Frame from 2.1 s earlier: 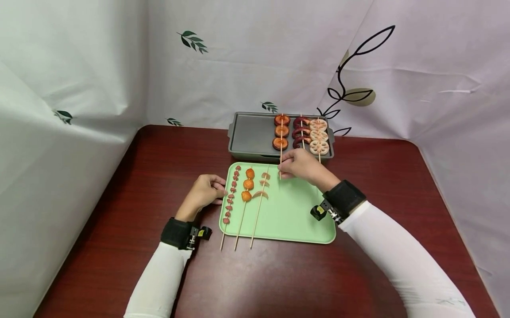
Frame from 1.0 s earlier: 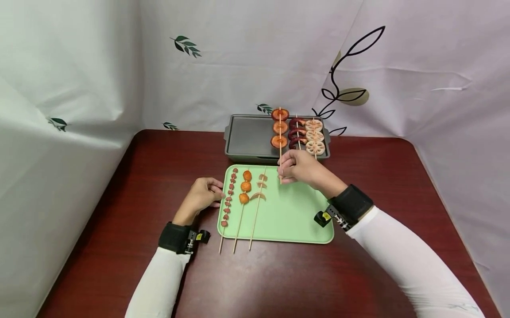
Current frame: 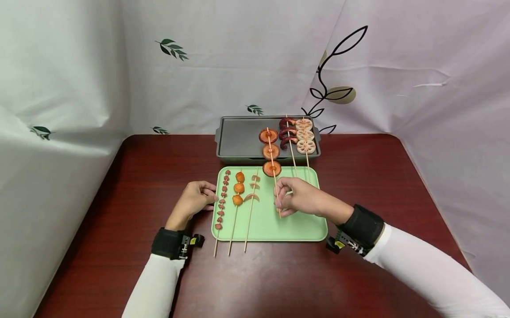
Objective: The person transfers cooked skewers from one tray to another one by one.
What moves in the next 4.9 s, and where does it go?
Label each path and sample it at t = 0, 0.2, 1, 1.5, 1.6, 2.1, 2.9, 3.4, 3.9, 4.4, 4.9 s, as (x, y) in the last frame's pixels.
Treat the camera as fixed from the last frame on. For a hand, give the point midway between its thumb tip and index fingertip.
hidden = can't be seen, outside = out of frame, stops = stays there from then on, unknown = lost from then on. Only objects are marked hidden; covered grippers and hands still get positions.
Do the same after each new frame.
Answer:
mushroom skewer: (271, 153) (272, 161) (274, 186) (274, 189) (273, 188) stops
right hand: (280, 203) (283, 211) (283, 239) (278, 239) (278, 238) (275, 236) (275, 229) (281, 201) (302, 162) (304, 158) (299, 162)

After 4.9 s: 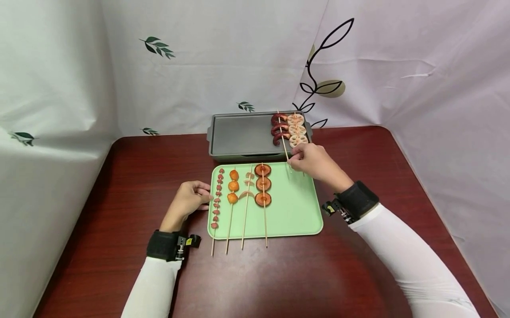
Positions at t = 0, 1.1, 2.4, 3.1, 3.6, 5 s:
dark red octopus tentacle skewer: (281, 130) (280, 130) (269, 132) (273, 153) (274, 172) (281, 185)
right hand: (292, 158) (292, 164) (287, 174) (289, 204) (291, 223) (294, 233)

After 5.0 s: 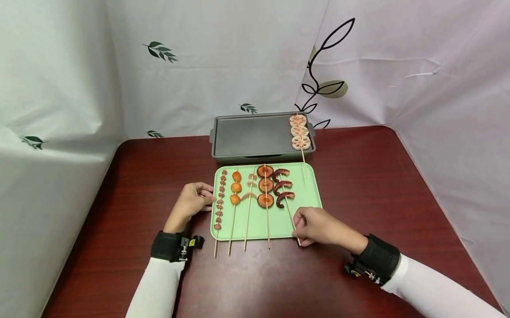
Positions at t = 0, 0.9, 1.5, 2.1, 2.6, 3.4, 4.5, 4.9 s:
lotus root slice skewer: (300, 133) (300, 133) (300, 133) (300, 133) (299, 132) (302, 128) (302, 144) (305, 154)
right hand: (296, 234) (295, 196) (311, 160) (307, 163) (303, 163) (304, 165) (308, 189) (311, 201)

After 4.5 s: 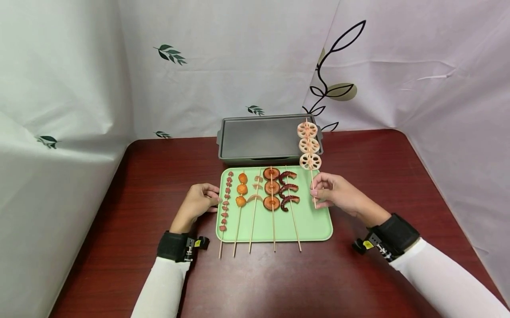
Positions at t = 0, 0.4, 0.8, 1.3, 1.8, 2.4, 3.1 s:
lotus root slice skewer: (309, 147) (312, 157) (312, 168) (315, 183) (316, 194) (312, 193) (311, 193)
right hand: (314, 192) (317, 205) (322, 219) (327, 235) (330, 244) (326, 239) (324, 232)

